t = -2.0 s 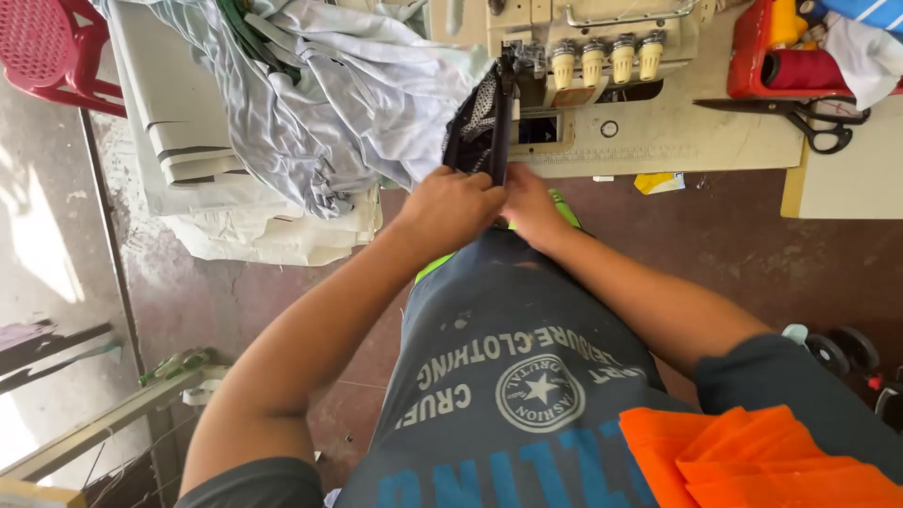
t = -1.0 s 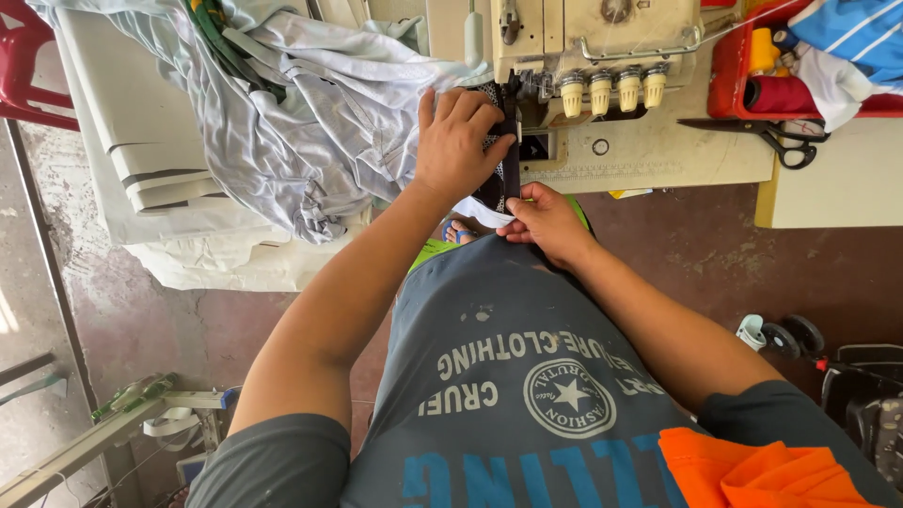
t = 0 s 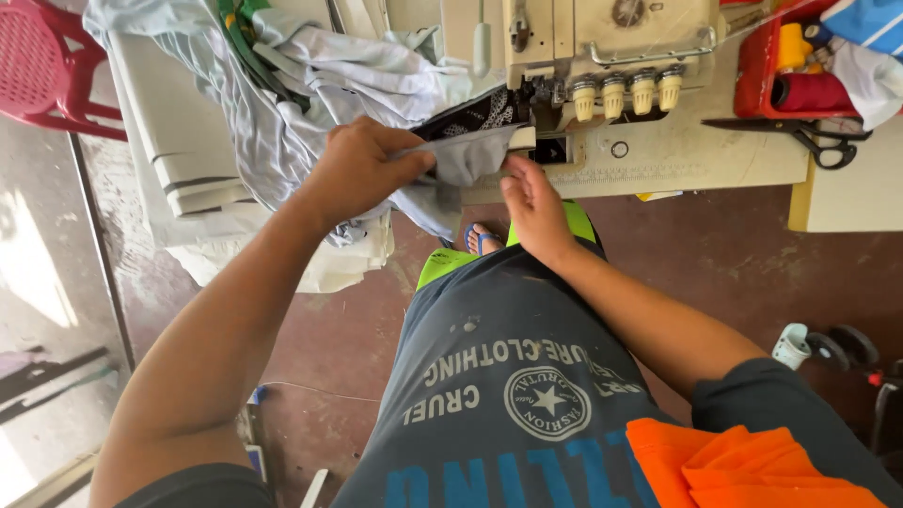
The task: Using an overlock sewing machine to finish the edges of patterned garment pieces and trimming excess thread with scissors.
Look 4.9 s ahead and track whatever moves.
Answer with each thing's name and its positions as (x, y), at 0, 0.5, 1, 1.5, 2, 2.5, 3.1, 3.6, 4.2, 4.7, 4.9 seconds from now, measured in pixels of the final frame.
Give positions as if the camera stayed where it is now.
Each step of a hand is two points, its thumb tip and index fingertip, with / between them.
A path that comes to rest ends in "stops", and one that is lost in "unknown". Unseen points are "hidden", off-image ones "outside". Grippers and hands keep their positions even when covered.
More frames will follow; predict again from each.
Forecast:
pale garment with black patterned trim: (353, 99) (375, 131) (356, 132) (358, 134) (359, 132) (353, 126) (344, 123) (342, 117) (369, 126) (367, 118) (361, 123)
left hand: (436, 161)/(433, 149) (498, 241)/(501, 236) (516, 165)/(514, 155) (504, 143)/(497, 140) (500, 115)/(492, 113) (463, 198)/(446, 189) (474, 205)/(461, 199) (460, 182)/(456, 178) (503, 236)/(496, 226) (541, 223)/(534, 208) (505, 152)/(503, 135)
right hand: (503, 179)/(508, 157) (497, 184)/(485, 192) (531, 205)/(530, 208) (526, 209)/(534, 219) (527, 186)/(529, 197) (524, 168)/(539, 183) (515, 130)/(523, 133) (487, 193)/(485, 156) (503, 193)/(503, 178) (539, 198)/(538, 202) (530, 209)/(534, 212)

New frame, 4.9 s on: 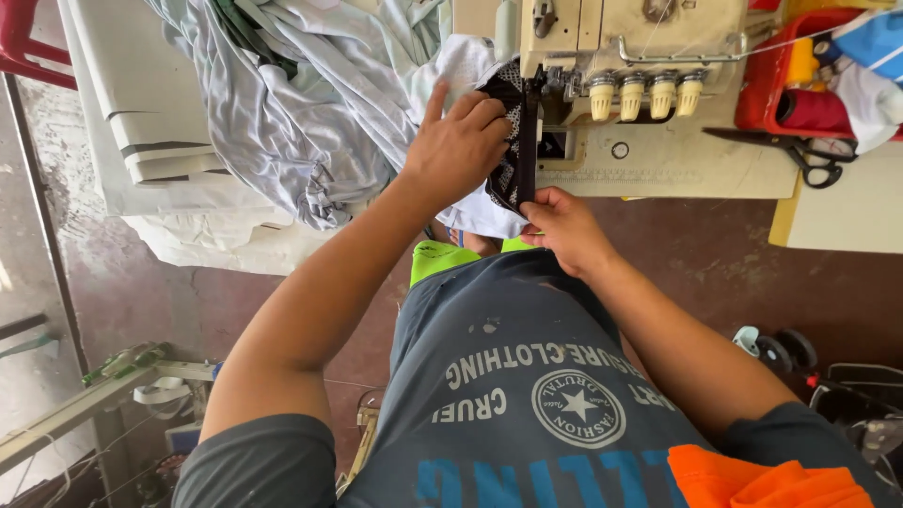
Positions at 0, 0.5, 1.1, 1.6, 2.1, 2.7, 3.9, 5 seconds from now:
pale garment with black patterned trim: (353, 99) (353, 106) (347, 73) (367, 105) (359, 103) (349, 97) (356, 109) (350, 100)
left hand: (505, 146)/(505, 127) (498, 111)/(504, 87) (435, 159)/(431, 162) (515, 232)/(507, 218) (535, 176)/(528, 159) (505, 120)/(514, 89) (505, 228)/(502, 217) (510, 130)/(514, 108)
right hand: (524, 205)/(527, 209) (526, 178)/(527, 183) (518, 173)/(521, 151) (496, 165)/(486, 159) (526, 198)/(525, 203) (524, 180)/(526, 186) (476, 168)/(468, 169) (529, 188)/(529, 191)

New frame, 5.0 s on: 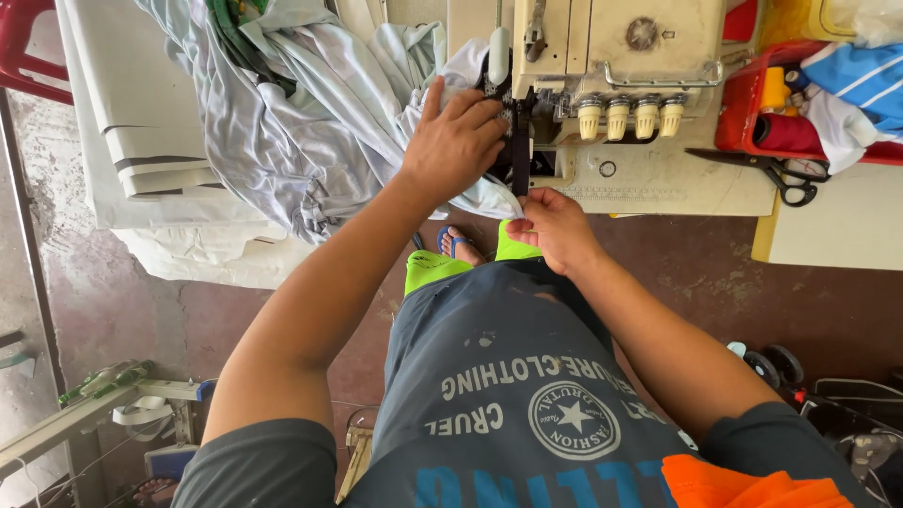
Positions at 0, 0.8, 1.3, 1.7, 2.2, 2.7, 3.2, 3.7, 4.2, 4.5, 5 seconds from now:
pale garment with black patterned trim: (346, 113) (335, 85) (356, 115) (360, 125) (342, 122) (337, 128) (320, 115) (359, 107) (370, 105) (373, 124) (357, 131)
left hand: (501, 143)/(505, 122) (447, 162)/(439, 162) (509, 221)/(513, 208) (504, 237)/(503, 234) (505, 158)/(495, 127) (500, 158)/(510, 111) (466, 163)/(462, 130) (460, 183)/(460, 183) (501, 151)/(508, 152) (516, 228)/(510, 231) (509, 238)/(498, 232)
right hand: (519, 200)/(520, 203) (501, 192)/(509, 164) (445, 208)/(448, 183) (532, 191)/(507, 200) (516, 204)/(518, 210) (515, 200)/(520, 205) (527, 160)/(523, 165) (530, 165)/(526, 168) (460, 154)/(461, 133) (503, 193)/(494, 181) (520, 216)/(520, 228)

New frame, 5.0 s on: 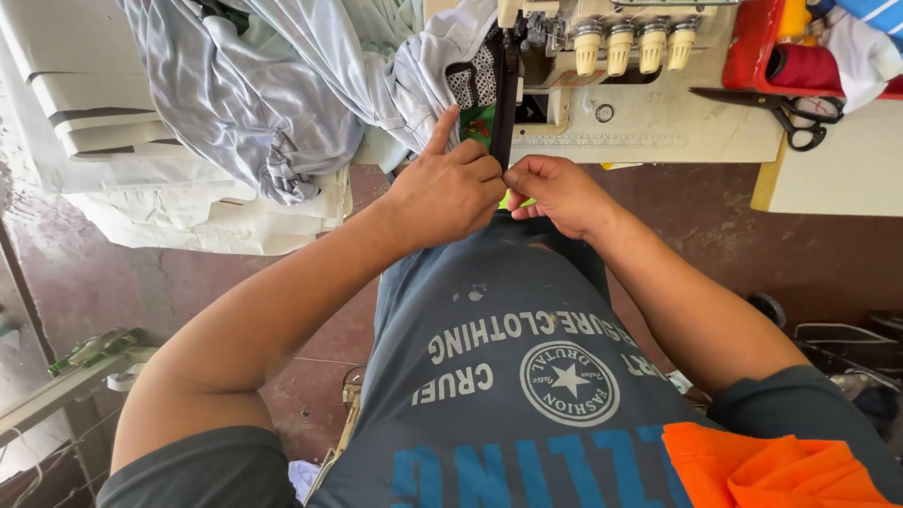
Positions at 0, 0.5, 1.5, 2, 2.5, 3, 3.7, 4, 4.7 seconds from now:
pale garment with black patterned trim: (325, 78) (313, 86) (313, 75) (312, 68) (274, 62) (318, 66) (312, 82) (304, 82) (301, 67)
left hand: (498, 196)/(486, 190) (503, 133)/(495, 99) (511, 95)/(490, 67) (474, 141)/(466, 126) (478, 76)/(447, 85) (510, 159)/(488, 154) (515, 160)/(503, 152) (519, 146)/(508, 133) (498, 108)/(487, 94)
right hand: (509, 172)/(509, 185) (507, 176)/(514, 185) (512, 160)/(510, 172) (513, 120)/(511, 130) (504, 127)/(497, 125) (526, 135)/(512, 139) (548, 127)/(543, 133) (612, 135)/(606, 138) (778, 160)/(803, 122)

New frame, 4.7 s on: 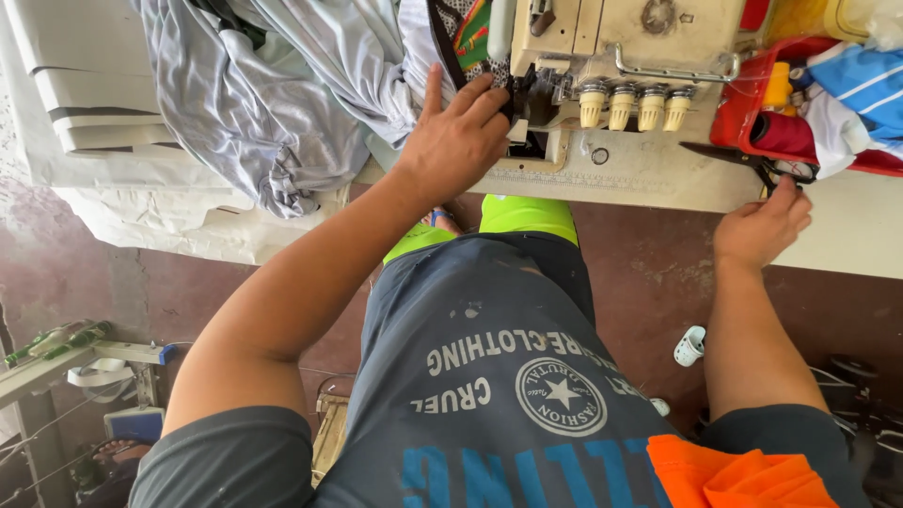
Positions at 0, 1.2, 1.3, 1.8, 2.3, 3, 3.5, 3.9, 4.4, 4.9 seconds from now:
pale garment with black patterned trim: (322, 85) (294, 74) (305, 72) (301, 93) (275, 96) (304, 78) (284, 94) (254, 71) (265, 61) (203, 53)
black scissors: (756, 164) (594, 276) (545, 240) (509, 187) (663, 209) (696, 154) stops
left hand: (508, 141)/(498, 126) (436, 78)/(424, 89) (440, 109)/(431, 116) (460, 141)/(448, 133) (151, 44)/(146, 6) outside (341, 110)/(359, 91) outside (248, 109)/(251, 66) outside
right hand: (761, 209)/(786, 177) (591, 291)/(579, 263) (553, 271)/(536, 263) (511, 208)/(503, 207) (658, 253)/(671, 236) (699, 194)/(712, 173) (520, 203)/(514, 192) (330, 143)/(328, 113) (350, 90)/(352, 95) (326, 33)/(327, 49)

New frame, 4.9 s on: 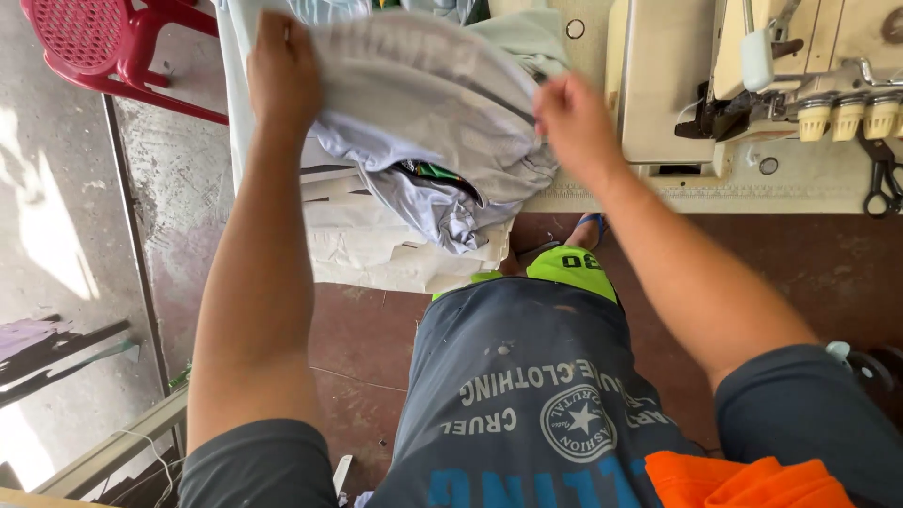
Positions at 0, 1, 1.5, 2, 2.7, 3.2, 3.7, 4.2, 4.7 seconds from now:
pale garment with black patterned trim: (430, 120) (473, 121) (627, 180) (598, 182) (559, 142) (576, 123) (627, 111) (593, 118) (562, 134)
left hand: (293, 31)/(295, 36) (560, 195)/(581, 192) (728, 181)/(727, 164) (657, 165)/(622, 158) (698, 122)/(689, 124) (706, 201)/(727, 152) (719, 188)/(712, 166) (713, 174)/(695, 167) (697, 137)/(691, 131)
right hand: (542, 91)/(540, 104) (587, 231)/(588, 219) (713, 213)/(720, 195) (633, 226)/(625, 220) (696, 190)/(692, 200) (692, 212)/(682, 205) (741, 201)/(716, 190) (731, 200)/(713, 169) (703, 192)/(699, 199)

